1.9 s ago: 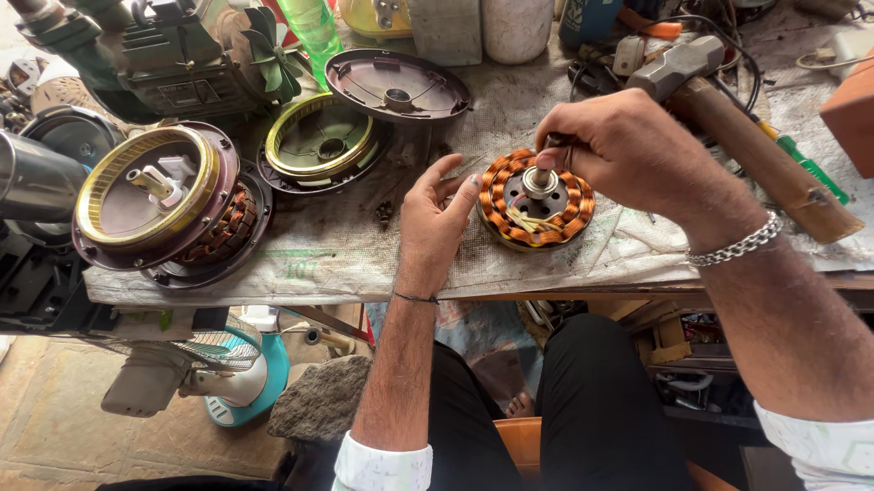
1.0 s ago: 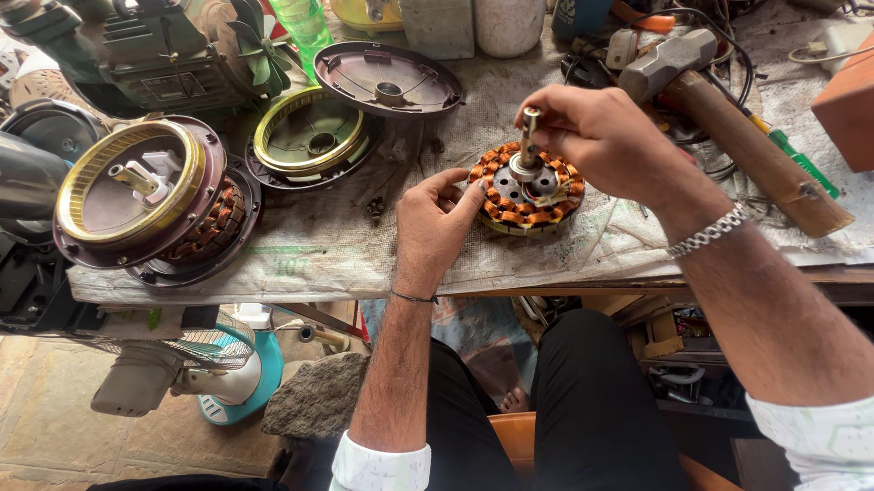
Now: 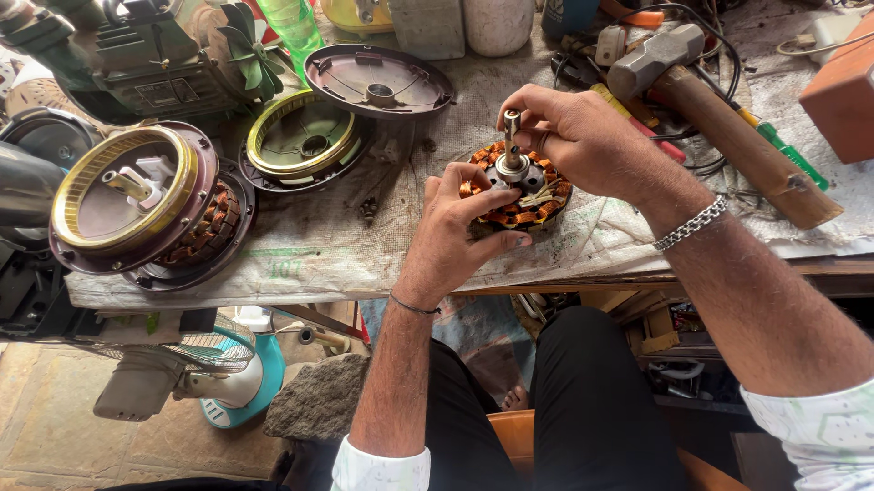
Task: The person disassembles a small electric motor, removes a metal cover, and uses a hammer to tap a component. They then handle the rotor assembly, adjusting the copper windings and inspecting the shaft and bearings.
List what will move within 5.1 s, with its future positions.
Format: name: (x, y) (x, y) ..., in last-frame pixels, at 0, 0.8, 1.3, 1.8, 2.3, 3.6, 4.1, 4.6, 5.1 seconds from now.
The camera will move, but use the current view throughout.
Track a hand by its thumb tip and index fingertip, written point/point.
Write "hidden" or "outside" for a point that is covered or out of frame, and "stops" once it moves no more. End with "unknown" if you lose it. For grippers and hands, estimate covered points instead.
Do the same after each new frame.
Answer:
left hand: (528, 249)/(518, 199) (526, 248)/(517, 195) (526, 251)/(519, 195) (527, 251)/(520, 198) (528, 253)/(522, 199) (533, 199)/(488, 129) (525, 194)/(486, 133) (528, 194)/(484, 127) (525, 197)/(478, 132)
right hand: (528, 135)/(507, 117) (521, 139)/(531, 116) (518, 142)/(515, 119) (522, 155)/(496, 136) (572, 147)/(540, 136) (564, 213)/(537, 179) (548, 217)/(519, 185) (560, 196)/(533, 167) (575, 188)/(535, 163)

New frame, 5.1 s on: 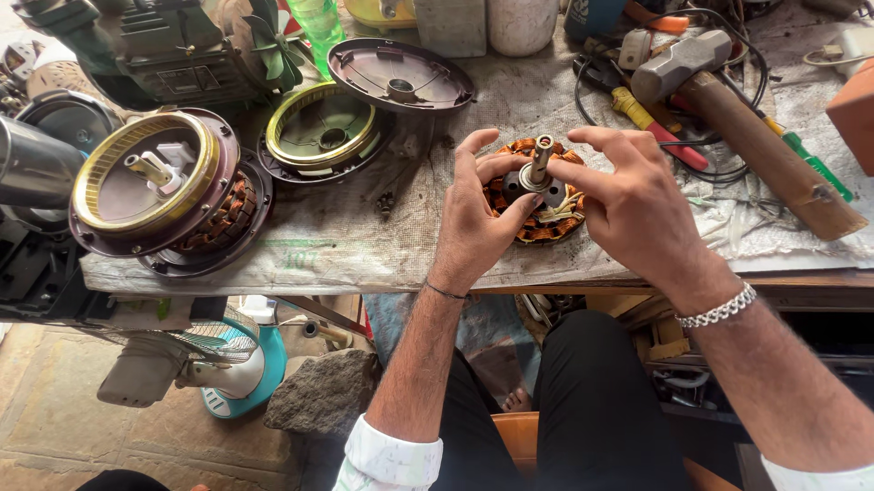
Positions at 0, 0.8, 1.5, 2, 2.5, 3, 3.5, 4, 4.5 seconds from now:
left hand: (539, 198)/(494, 132) (539, 200)/(495, 134) (569, 233)/(485, 117) (563, 230)/(479, 119) (560, 233)/(479, 121) (559, 234)/(480, 122) (568, 233)/(484, 119) (566, 254)/(498, 120) (567, 248)/(494, 120)
right hand: (590, 191)/(551, 164) (563, 183)/(562, 158) (592, 164)/(572, 136) (612, 177)/(581, 150) (608, 186)/(586, 167) (529, 202)/(544, 144) (555, 192)/(556, 140) (531, 197)/(539, 163) (523, 196)/(523, 138)

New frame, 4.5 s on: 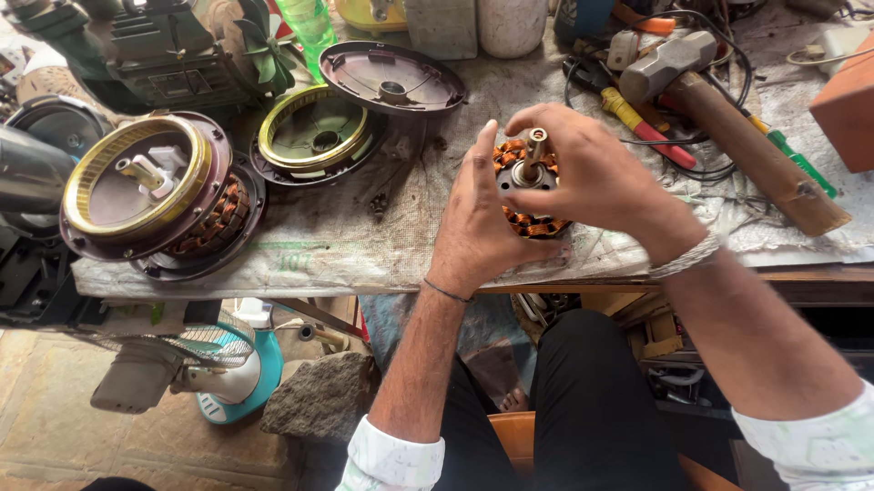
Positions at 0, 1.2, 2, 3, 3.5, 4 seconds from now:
copper-wound motor stator with shaft: (529, 185) (522, 174) (508, 166) stops
left hand: (561, 248)/(487, 120) (492, 186)/(483, 142) (456, 151)/(512, 143) (460, 143)/(518, 146) stops
right hand: (518, 195)/(517, 137) (515, 215)/(540, 171) (559, 211)/(549, 185) (584, 222)/(559, 198) (571, 225)/(549, 185) (533, 205)/(548, 183)

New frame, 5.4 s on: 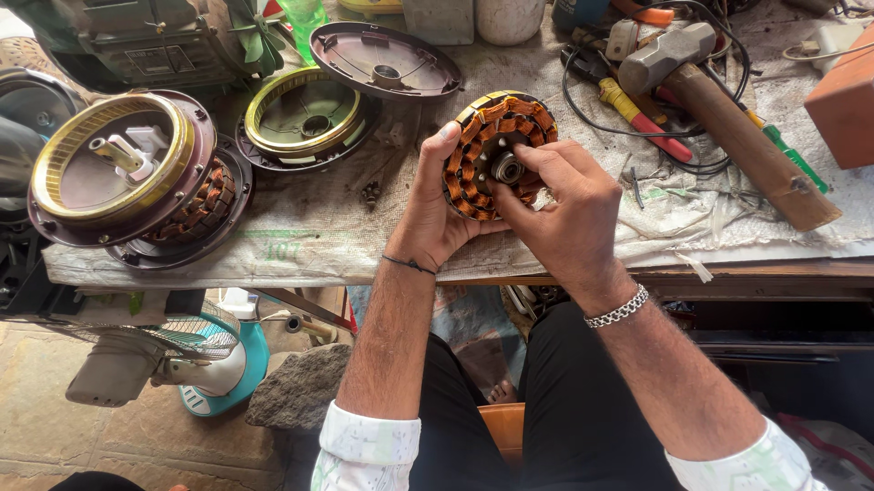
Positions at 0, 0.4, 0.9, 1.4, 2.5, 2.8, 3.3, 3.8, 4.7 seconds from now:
copper-wound motor stator with shaft: (500, 155) (500, 155) (500, 157) (503, 158) (502, 154) (476, 161) (475, 185) stops
left hand: (446, 130)/(503, 139) (447, 132)/(504, 143) (450, 134)/(504, 144) (450, 136)/(504, 145) (449, 160)/(444, 124) (408, 149)/(477, 138) (444, 168)/(455, 106) (445, 168)/(455, 106) (448, 169)/(465, 111)
right hand: (500, 182)/(517, 146) (498, 185)/(518, 149) (501, 186)/(518, 149) (501, 186)/(518, 151) (526, 169)/(548, 130) (504, 203)/(524, 164) (487, 196)/(500, 176) (492, 190)/(499, 180) (498, 189)/(504, 178)

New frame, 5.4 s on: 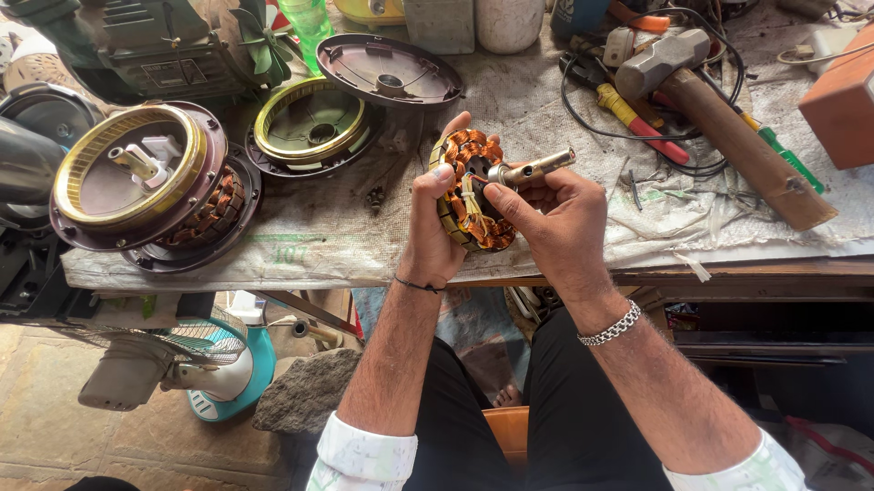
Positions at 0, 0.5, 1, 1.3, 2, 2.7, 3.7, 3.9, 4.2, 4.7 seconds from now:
copper-wound motor stator with shaft: (478, 188) (478, 189) (478, 188) (475, 188) (477, 189) (483, 181) (509, 183) stops
left hand: (447, 172)/(465, 118) (446, 172)/(465, 119) (446, 173)/(465, 119) (438, 169)/(463, 119) (444, 170)/(462, 119) (434, 166)/(462, 120) (463, 174)/(482, 147) stops
right hand: (494, 192)/(503, 183) (495, 193)/(502, 182) (492, 191)/(502, 182) (490, 194)/(498, 171) (486, 193)/(495, 173) (485, 182)/(499, 165) (532, 230)/(529, 214) (525, 228)/(523, 212) (526, 223)/(525, 212) (526, 210)/(528, 201)

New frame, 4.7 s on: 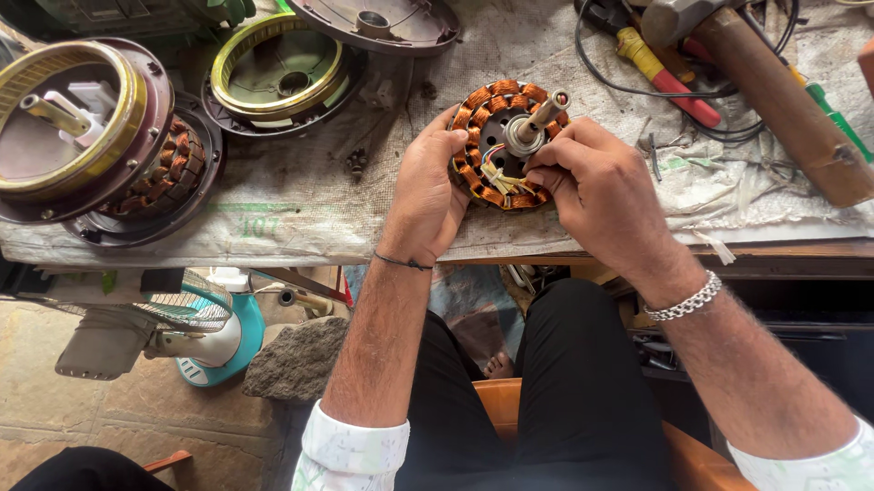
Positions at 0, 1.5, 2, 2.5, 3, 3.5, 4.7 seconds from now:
left hand: (460, 134)/(484, 101) (464, 131)/(486, 103) (467, 127)/(477, 97) (470, 110)/(471, 95) (475, 90)/(489, 51) (515, 219)/(430, 79) (508, 217)/(449, 93)
right hand: (535, 175)/(538, 164) (546, 174)/(547, 161) (591, 134)/(574, 110) (582, 139)/(584, 121) (579, 145)/(580, 139) (557, 165)/(560, 156) (534, 217)/(527, 194)

